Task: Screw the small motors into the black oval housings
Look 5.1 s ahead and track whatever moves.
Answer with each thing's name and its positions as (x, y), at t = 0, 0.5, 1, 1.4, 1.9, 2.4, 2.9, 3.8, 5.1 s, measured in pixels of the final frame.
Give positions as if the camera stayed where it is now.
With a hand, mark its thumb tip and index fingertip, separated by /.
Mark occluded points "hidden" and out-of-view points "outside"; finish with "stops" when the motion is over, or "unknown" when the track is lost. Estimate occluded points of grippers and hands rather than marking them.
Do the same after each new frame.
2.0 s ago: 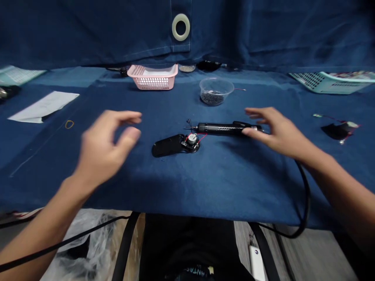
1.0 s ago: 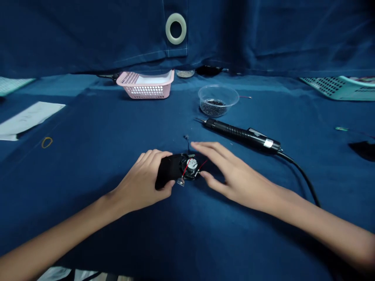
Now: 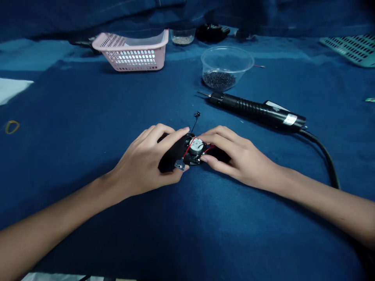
left hand: (181, 165)/(187, 129) (184, 166)/(187, 130) (180, 164)/(186, 131) (186, 165)/(188, 132) (189, 166)/(189, 132) (191, 167)/(190, 135) (196, 167)/(186, 134) (188, 168)/(184, 134) (180, 164)/(186, 136)
right hand: (204, 162)/(195, 143) (204, 161)/(193, 141) (204, 161)/(193, 140) (205, 159)/(192, 136) (205, 159)/(192, 137) (204, 159)/(191, 136) (205, 159)/(192, 136) (203, 160)/(190, 139) (204, 160)/(187, 138)

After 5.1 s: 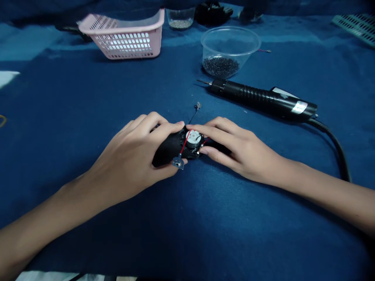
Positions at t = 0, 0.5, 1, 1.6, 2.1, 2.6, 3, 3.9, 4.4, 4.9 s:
left hand: (178, 158)/(185, 127) (181, 159)/(186, 127) (185, 160)/(181, 126) (190, 164)/(180, 128) stops

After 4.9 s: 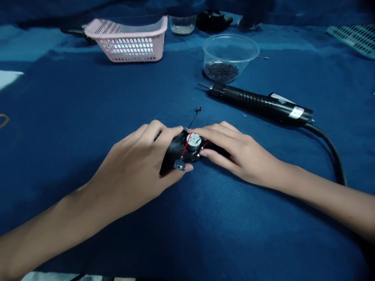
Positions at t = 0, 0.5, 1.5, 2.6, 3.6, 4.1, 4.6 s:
black oval housing with small motor: (178, 151) (174, 151) (171, 161) (168, 155) stops
left hand: (190, 164)/(182, 132) (177, 146)/(176, 117) (166, 138)/(170, 126) (143, 103)/(149, 105) (143, 100)/(149, 100) (138, 59)/(138, 41) unknown
right hand: (204, 157)/(187, 134) (204, 155)/(189, 132) (206, 157)/(189, 135) outside (226, 34)/(224, 54) outside unknown

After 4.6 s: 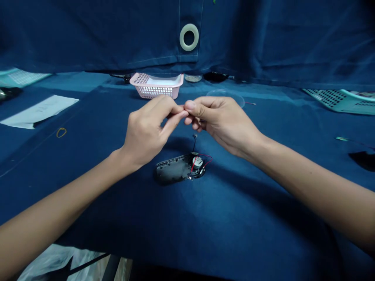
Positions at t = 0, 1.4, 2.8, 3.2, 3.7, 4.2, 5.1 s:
black corded electric screwdriver: hidden (245, 138) outside (373, 166) (353, 171) (344, 176) outside
small black screw: (184, 108) hidden hidden (198, 165) (194, 170) (196, 162) (227, 148)
left hand: (185, 113)/(181, 119) (164, 118)/(159, 117) (187, 162)/(186, 162) (195, 170)/(193, 172) (192, 170)/(190, 169) (191, 164)/(191, 162) (188, 176)/(201, 170)
right hand: (186, 102)/(187, 118) (259, 130)/(233, 134) unknown

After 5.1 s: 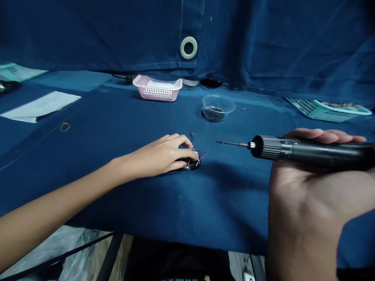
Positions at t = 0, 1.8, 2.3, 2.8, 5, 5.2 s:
black oval housing with small motor: (179, 162) (201, 173) (208, 168) (206, 168) (202, 171) (202, 171)
black corded electric screwdriver: (319, 154) hidden (277, 120) (255, 144) (236, 82) (235, 80)
small black screw: (219, 142) hidden (221, 158) hidden hidden hidden
left hand: (187, 164)/(198, 160) (186, 167)/(198, 156) (205, 184)/(199, 159) (199, 183)/(198, 157) (199, 186)/(200, 154) (199, 186)/(200, 153)

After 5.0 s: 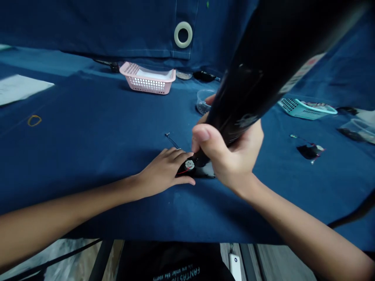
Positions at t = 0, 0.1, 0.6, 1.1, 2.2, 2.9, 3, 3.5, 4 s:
black corded electric screwdriver: (258, 70) (257, 68) (265, 76) (266, 78) (266, 79) (263, 82) (263, 82) (261, 87) (262, 86)
right hand: (192, 131)/(210, 105) (188, 132)/(207, 107) (205, 121)/(219, 101) (207, 119)/(218, 102) (206, 123)/(216, 104) (210, 123)/(211, 100) (211, 122)/(211, 105) (206, 128)/(212, 111) (207, 128)/(214, 109)

